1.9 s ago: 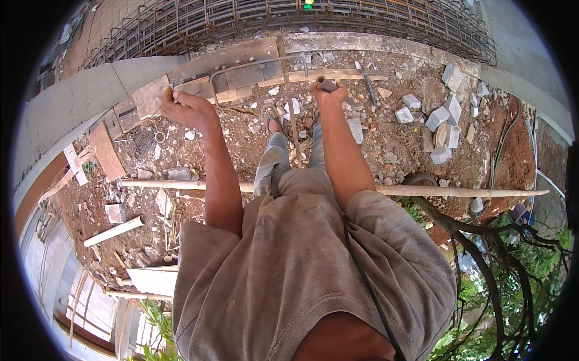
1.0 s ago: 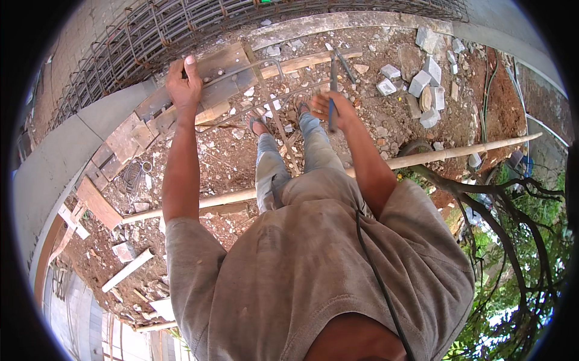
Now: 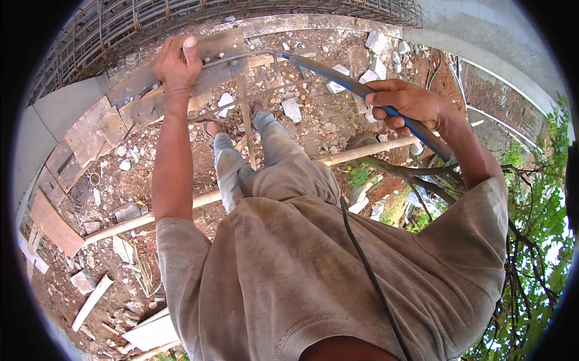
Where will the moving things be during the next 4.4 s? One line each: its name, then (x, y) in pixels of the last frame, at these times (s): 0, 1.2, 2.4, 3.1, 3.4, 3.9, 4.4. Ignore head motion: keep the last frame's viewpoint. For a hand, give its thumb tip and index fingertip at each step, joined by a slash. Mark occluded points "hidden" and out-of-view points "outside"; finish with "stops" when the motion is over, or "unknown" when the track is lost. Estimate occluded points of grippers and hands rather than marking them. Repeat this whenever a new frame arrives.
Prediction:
blue-handled rebar bending tool: (364, 91) (317, 125) (326, 132) (373, 92) (359, 106) (364, 96) (361, 116)
bent steel rebar stirrup: (224, 60) (218, 63) (200, 67) (213, 53) (218, 54) (218, 51) (221, 49)
left hand: (195, 37)/(191, 37) (198, 35)/(184, 39) (189, 117)/(211, 103) (208, 98)/(229, 93) (202, 113)/(232, 101) (198, 111)/(218, 89) (203, 111)/(233, 95)
right hand: (368, 98)/(363, 101) (324, 155)/(320, 137) (312, 126)/(318, 135) (362, 88)/(370, 101) (355, 113)/(353, 111) (360, 105)/(351, 100) (362, 136)/(360, 128)

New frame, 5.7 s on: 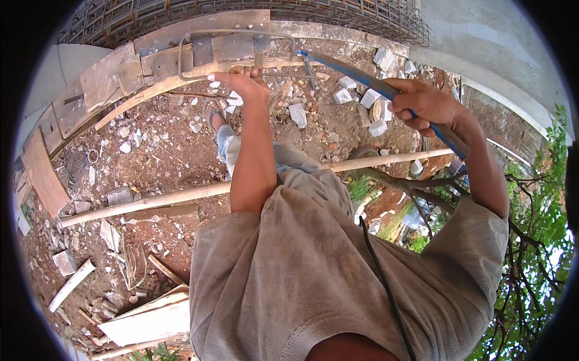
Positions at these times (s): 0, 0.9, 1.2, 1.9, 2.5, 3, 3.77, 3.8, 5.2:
blue-handled rebar bending tool: (387, 91) (385, 101) (379, 105) (381, 106) (382, 63) (342, 105) (291, 115) (291, 115) (350, 103)
bent steel rebar stirrup: (237, 32) (245, 19) (241, 37) (229, 33) (229, 36) (226, 37) (220, 40) (219, 40) (245, 47)
left hand: (208, 79)/(234, 64) (210, 77)/(245, 77) (212, 96)/(244, 84) (209, 84)/(233, 74) (209, 83)/(228, 80) (208, 84)/(232, 75) (204, 81)/(225, 77) (204, 81)/(225, 76) (203, 90)/(237, 74)
right hand: (393, 106)/(377, 94) (389, 115)/(381, 103) (379, 117)/(371, 102) (385, 116)/(375, 105) (380, 59)/(370, 64) (336, 116)/(337, 111) (286, 141)/(301, 118) (286, 141)/(301, 117) (333, 140)/(339, 139)

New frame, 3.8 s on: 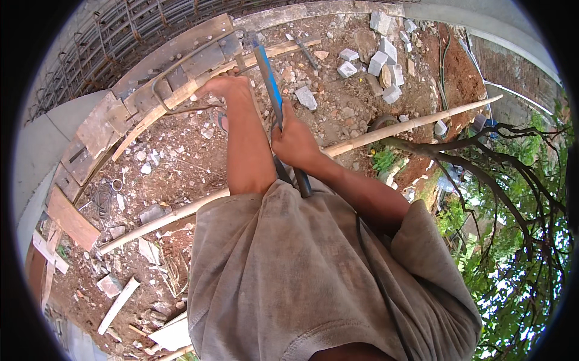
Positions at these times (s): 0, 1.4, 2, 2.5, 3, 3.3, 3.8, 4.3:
blue-handled rebar bending tool: (278, 106) (337, 77) (377, 68) (383, 57) (351, 34) (392, 5) (351, 110) (356, 97)
bent steel rebar stirrup: (194, 51) (217, 52) (240, 68) (270, 67) (298, 102) (274, 52) (235, 53) (242, 36)
left hand: (192, 94)/(214, 81) (192, 103)/(219, 80) (171, 83)/(202, 76) (189, 64)/(197, 71) (231, 128)/(222, 125) (209, 53)/(224, 66) outside/(193, 20) outside/(197, 7)
right hand: (278, 133)/(290, 104) (328, 120)/(336, 116) (351, 99)/(360, 95) (337, 84)/(340, 74) (314, 27)/(319, 25) (352, 23)/(347, 2) (341, 109)/(339, 85) (350, 96)/(345, 54)

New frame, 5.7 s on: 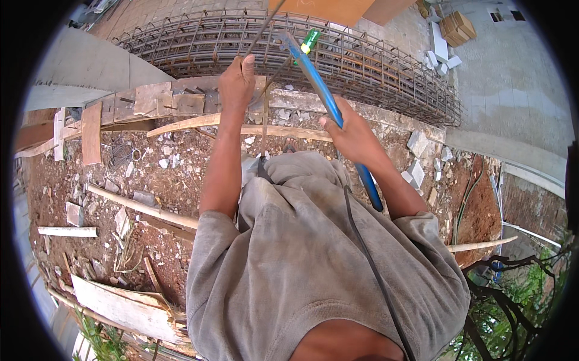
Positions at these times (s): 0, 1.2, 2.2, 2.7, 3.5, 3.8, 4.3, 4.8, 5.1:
blue-handled rebar bending tool: (335, 114) (323, 147) (303, 156) (293, 164) (280, 172) (289, 171) (317, 147) (287, 161) (275, 169)
bent steel rebar stirrup: (258, 68) (259, 86) (259, 92) (254, 93) (250, 91) (252, 92) (261, 98) (259, 99) (257, 96)
left hand: (255, 56)/(247, 65) (250, 69)/(240, 72) (252, 77)/(238, 84) (248, 77)/(235, 85) (245, 75)/(233, 80) (248, 76)/(238, 78) (259, 81)/(243, 86) (256, 82)/(241, 87) (253, 79)/(239, 84)
right hand: (323, 120)/(330, 101) (298, 129)/(302, 132) (292, 145)/(297, 151) (286, 151)/(294, 152) (277, 157)/(283, 160) (280, 141)/(287, 151) (308, 152)/(308, 155) (277, 177)/(292, 180) (264, 182)/(276, 184)

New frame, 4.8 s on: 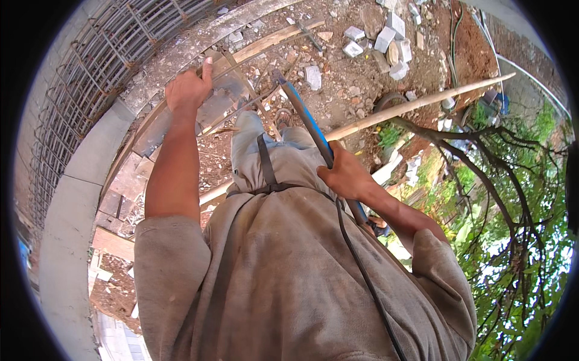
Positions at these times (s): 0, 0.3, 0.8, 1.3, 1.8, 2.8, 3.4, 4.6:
blue-handled rebar bending tool: (318, 140) (310, 151) (303, 154) (297, 156) (317, 158) (342, 156) (338, 127) (298, 146)
bent steel rebar stirrup: (224, 72) (218, 69) (203, 69) (192, 57) (196, 66) (175, 97) (187, 74) (189, 85)
left hand: (209, 61)/(192, 73) (203, 61)/(187, 71) (192, 58)/(172, 75) (185, 53)/(163, 72) (192, 55)/(169, 71) (154, 75)/(143, 99) (172, 62)/(164, 75) (169, 66)/(158, 91)
right hand: (325, 168)/(331, 153) (313, 174)/(318, 161) (307, 183)/(309, 161) (301, 193)/(303, 170) (309, 172)/(312, 160) (334, 174)/(334, 162) (324, 140)/(325, 133) (309, 179)/(313, 157)

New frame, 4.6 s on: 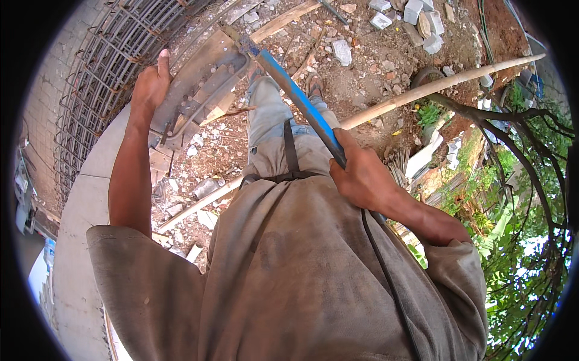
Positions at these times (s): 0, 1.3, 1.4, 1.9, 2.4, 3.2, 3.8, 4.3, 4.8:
blue-handled rebar bending tool: (317, 122) (304, 111) (307, 114) (301, 110) (300, 113) (293, 110) (333, 123) (383, 40) outside
bent steel rebar stirrup: (193, 68) (193, 63) (195, 64) (192, 65) (192, 64) (188, 61) (199, 62) (196, 55) (194, 49)
left hand: (165, 52)/(162, 79) (169, 57)/(164, 83) (169, 58)/(164, 83) (164, 56)/(159, 81) (164, 59)/(158, 83) (158, 60)/(151, 82) (168, 55)/(164, 79) (165, 57)/(167, 75) (167, 60)/(164, 69)
right hand: (332, 163)/(337, 135) (333, 166)/(336, 136) (333, 164)/(336, 134) (328, 162)/(330, 133) (325, 164)/(327, 136) (320, 158)/(323, 131) (346, 155)/(344, 130) (372, 112)/(378, 102) (224, 6)/outside

